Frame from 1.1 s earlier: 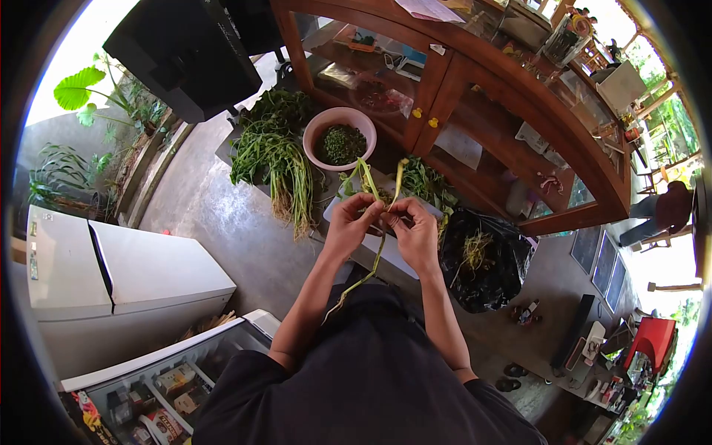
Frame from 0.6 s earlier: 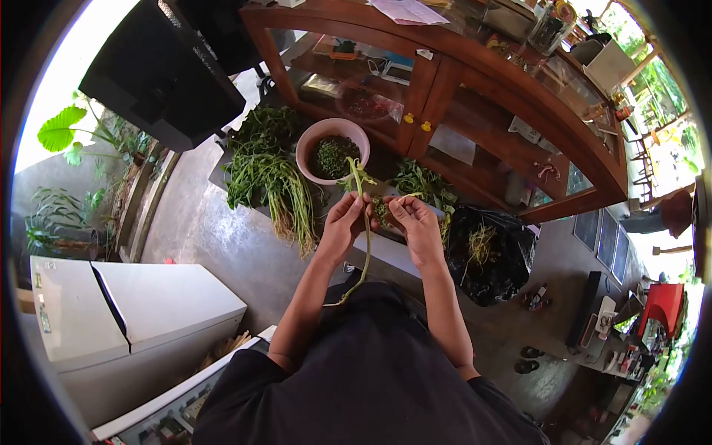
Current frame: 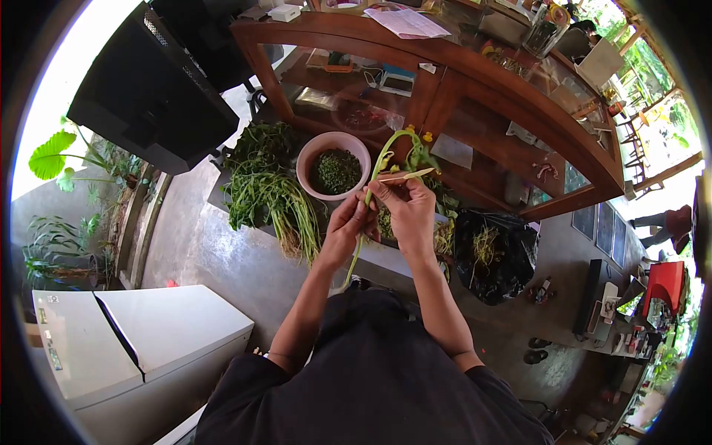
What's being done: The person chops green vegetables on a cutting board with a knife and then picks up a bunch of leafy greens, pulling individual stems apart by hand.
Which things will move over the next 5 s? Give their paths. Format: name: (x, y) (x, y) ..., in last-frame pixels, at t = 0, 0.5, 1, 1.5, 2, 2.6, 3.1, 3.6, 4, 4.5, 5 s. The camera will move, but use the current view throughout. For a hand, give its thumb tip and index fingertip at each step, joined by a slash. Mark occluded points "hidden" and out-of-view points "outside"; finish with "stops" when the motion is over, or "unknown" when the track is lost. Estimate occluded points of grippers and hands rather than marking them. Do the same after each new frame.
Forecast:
long leafy green stem: (366, 206) (352, 210) (335, 196) (366, 217) (359, 208) (385, 215) (430, 235) (433, 237) (433, 229) (442, 226) (435, 226)
yellowed leaf with stalk: (414, 175) (390, 191) (390, 217) (389, 176) (365, 193) (415, 202) (450, 225) (440, 233) (443, 231) hidden hidden
left hand: (364, 199)/(373, 205) (340, 191)/(354, 190) (329, 185)/(337, 180) (368, 219)/(369, 214) (357, 206)/(361, 205) (386, 206)/(389, 205) (434, 221)/(435, 223) (437, 222)/(439, 223) (436, 225)/(442, 224) (440, 235)/(445, 230) (435, 231)/(433, 229)
right hand: (375, 179)/(376, 179) (359, 200)/(359, 197) (363, 224)/(363, 223) (376, 205)/(374, 202) (366, 212)/(368, 212) (413, 224)/(413, 223) (457, 239)/(458, 238) (448, 245)/(452, 243) (456, 231)/(450, 232) (448, 223)/(445, 217) (440, 223)/(448, 219)

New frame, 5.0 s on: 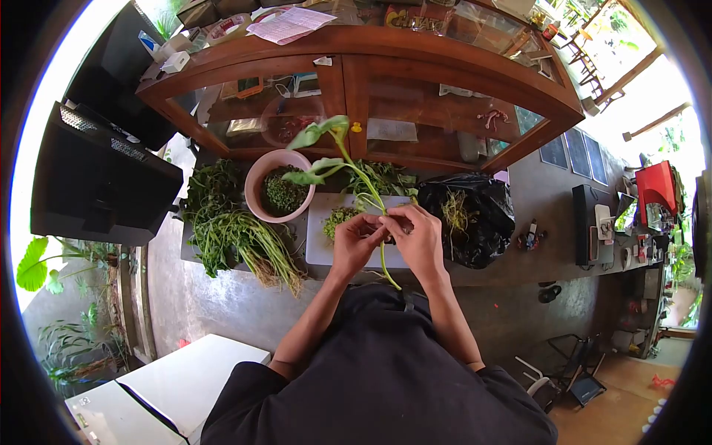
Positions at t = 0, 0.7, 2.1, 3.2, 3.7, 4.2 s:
long leafy green stem: (384, 220) (375, 223) (382, 226) (362, 217) (363, 227) (365, 229)
short thin green stalk: hidden hidden hidden (377, 212) (393, 207) hidden
left hand: (387, 224)/(385, 222) (375, 218)/(379, 215) (381, 225)/(389, 221) (361, 209)/(365, 210) (356, 208)/(365, 209) (364, 221)/(371, 225)
right hand: (386, 216)/(394, 210) (381, 229)/(385, 225) (405, 212)/(399, 215) (375, 228)/(376, 227) (384, 213)/(380, 216) (373, 210)/(369, 210)

